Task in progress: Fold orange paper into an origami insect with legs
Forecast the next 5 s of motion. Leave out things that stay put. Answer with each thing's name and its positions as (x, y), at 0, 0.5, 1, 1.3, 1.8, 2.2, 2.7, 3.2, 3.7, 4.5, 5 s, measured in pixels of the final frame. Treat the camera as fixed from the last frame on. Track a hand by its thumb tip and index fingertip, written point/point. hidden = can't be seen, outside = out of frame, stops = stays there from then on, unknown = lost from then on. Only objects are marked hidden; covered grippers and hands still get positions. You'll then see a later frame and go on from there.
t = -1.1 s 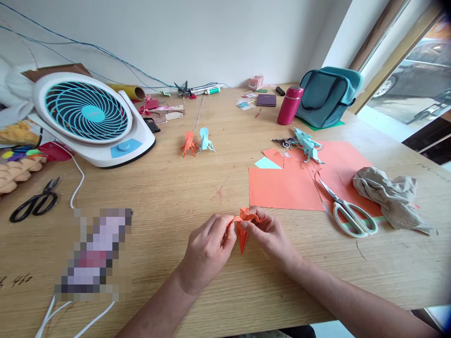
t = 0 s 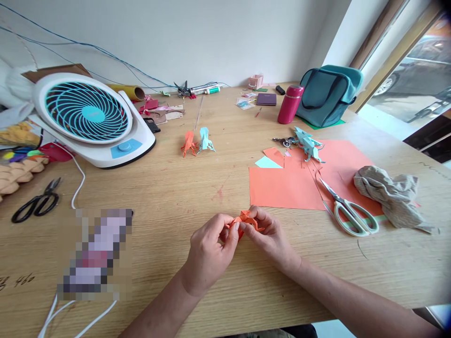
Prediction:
orange origami insect: (243, 221) (243, 221) (240, 218) (241, 218) (240, 218) (240, 220) (241, 219) (238, 218) (241, 219) (244, 230) (236, 220)
left hand: (233, 224)/(237, 228) (235, 221)/(236, 229) (233, 219)/(233, 227) (237, 220)/(237, 228) (238, 218)/(234, 229) (239, 218)/(234, 226) (243, 219)/(235, 227) (246, 220)/(232, 229) (239, 221)/(237, 229) (240, 227)/(245, 228) (230, 218)/(232, 224)
right hand: (239, 224)/(246, 228) (239, 225)/(245, 231) (242, 220)/(237, 231) (244, 220)/(241, 226) (244, 220)/(243, 223) (243, 219)/(245, 223) (243, 220)/(246, 224) (243, 222)/(245, 224) (239, 226)/(241, 225) (239, 230)/(242, 232) (255, 220)/(250, 216)

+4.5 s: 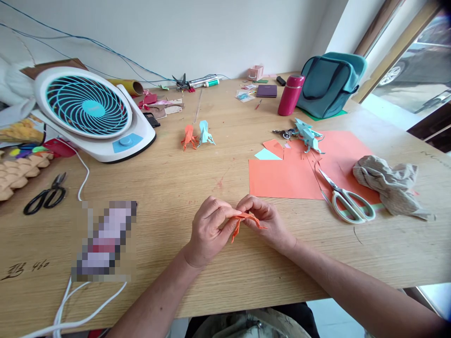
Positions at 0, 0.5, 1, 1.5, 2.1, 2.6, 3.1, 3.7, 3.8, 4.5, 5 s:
orange origami insect: (242, 217) (234, 208) (217, 197) (212, 195) (230, 201) (229, 198) (237, 205) (237, 205) (237, 205) (239, 202) (237, 199)
white-handled scissors: (342, 195) (342, 195) hidden hidden (244, 194) (248, 197) (256, 192) (255, 193) (253, 195) (248, 193) (253, 191)
left hand: (238, 215)/(244, 215) (229, 206)/(231, 212) (222, 195)/(217, 205) (218, 191)/(213, 203) (231, 201)/(229, 213) (231, 202)/(225, 212) (240, 210)/(234, 217) (231, 210)/(227, 222) (230, 210)/(224, 222) (231, 206)/(231, 218) (233, 203)/(231, 213)
right hand: (237, 217)/(240, 219) (254, 209)/(249, 205) unknown

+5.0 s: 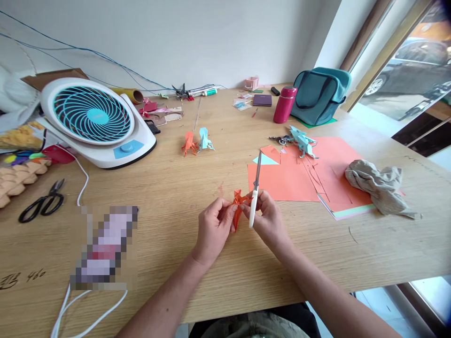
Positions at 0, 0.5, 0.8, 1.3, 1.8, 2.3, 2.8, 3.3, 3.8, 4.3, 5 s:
orange origami insect: (238, 202) (237, 200) (239, 200) (206, 185) (197, 184) stops
white-handled scissors: (254, 193) (257, 195) (260, 194) (241, 224) (234, 238) stops
left hand: (235, 206)/(233, 216) (239, 207)/(236, 215) (244, 212)/(239, 218) (214, 194)/(212, 204) (206, 193)/(205, 203) (208, 194)/(204, 203) (208, 194)/(205, 203) (206, 192)/(205, 203) (206, 193)/(205, 205) stops
right hand: (239, 205)/(248, 203) (239, 209)/(248, 201) (241, 207)/(250, 201) (230, 233)/(236, 238) (228, 250)/(233, 259) (226, 249)/(236, 259) (227, 248)/(236, 260) stops

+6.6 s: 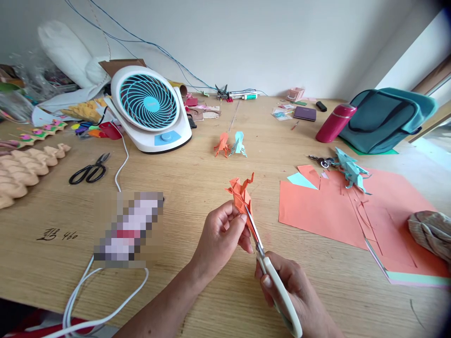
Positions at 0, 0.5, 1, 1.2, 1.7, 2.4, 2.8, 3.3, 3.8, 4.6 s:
left hand: (250, 213)/(247, 225) (244, 207)/(242, 224) (242, 208)/(241, 225) (240, 210)/(238, 226) (245, 207)/(243, 217) (242, 205)/(240, 215) (241, 204)/(241, 212) (242, 204)/(243, 213) (242, 204)/(239, 216) (240, 205)/(236, 219)
right hand: (260, 273)/(265, 292) (257, 274)/(264, 293) (257, 274)/(263, 293) (254, 272)/(263, 291) (252, 269)/(263, 283) (253, 268)/(265, 280) (253, 270)/(265, 281) (253, 270)/(265, 282) (253, 269)/(262, 284) (256, 275)/(259, 292)

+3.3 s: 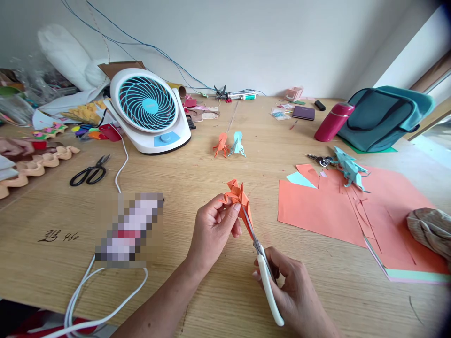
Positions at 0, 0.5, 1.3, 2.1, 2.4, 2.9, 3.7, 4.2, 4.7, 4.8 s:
orange origami insect: (240, 198) (239, 198) (237, 198) (237, 198) (237, 198) (236, 198) (231, 194) (249, 208) (265, 226) (265, 225)
white-handled scissors: (261, 257) (261, 258) (260, 262) (261, 262) (260, 262) (260, 261) (263, 263) (329, 233) (337, 240) (337, 240)
left hand: (240, 203)/(241, 212) (240, 204)/(237, 215) (238, 204)/(234, 218) (238, 206)/(234, 219) (238, 206)/(233, 219) (237, 205)/(234, 218) (233, 199)/(234, 208) (247, 210)/(245, 223) (266, 231)/(262, 240) (269, 232)/(262, 235)
right hand: (252, 269)/(264, 281) (251, 268)/(261, 283) (255, 274)/(258, 290) (253, 275)/(259, 290) (254, 277)/(256, 288) (254, 277)/(257, 288) (255, 275)/(264, 287) (333, 242)/(336, 244) (268, 228)/(267, 236) (266, 228)/(268, 236)

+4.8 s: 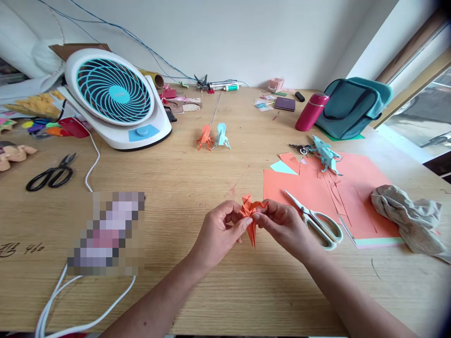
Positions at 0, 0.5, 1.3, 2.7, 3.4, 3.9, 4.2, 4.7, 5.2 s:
left hand: (254, 219)/(247, 223) (252, 210)/(242, 217) (252, 216)/(244, 227) (248, 217)/(248, 222) (251, 219)/(252, 225) (245, 218)/(244, 225) (250, 218)/(247, 221) (256, 221)/(250, 221) (252, 217)/(251, 217)
right hand: (250, 215)/(253, 223) (258, 221)/(253, 218) (261, 225)/(251, 225) (255, 212)/(258, 222) (255, 212)/(258, 224) (251, 216)/(252, 226) stops

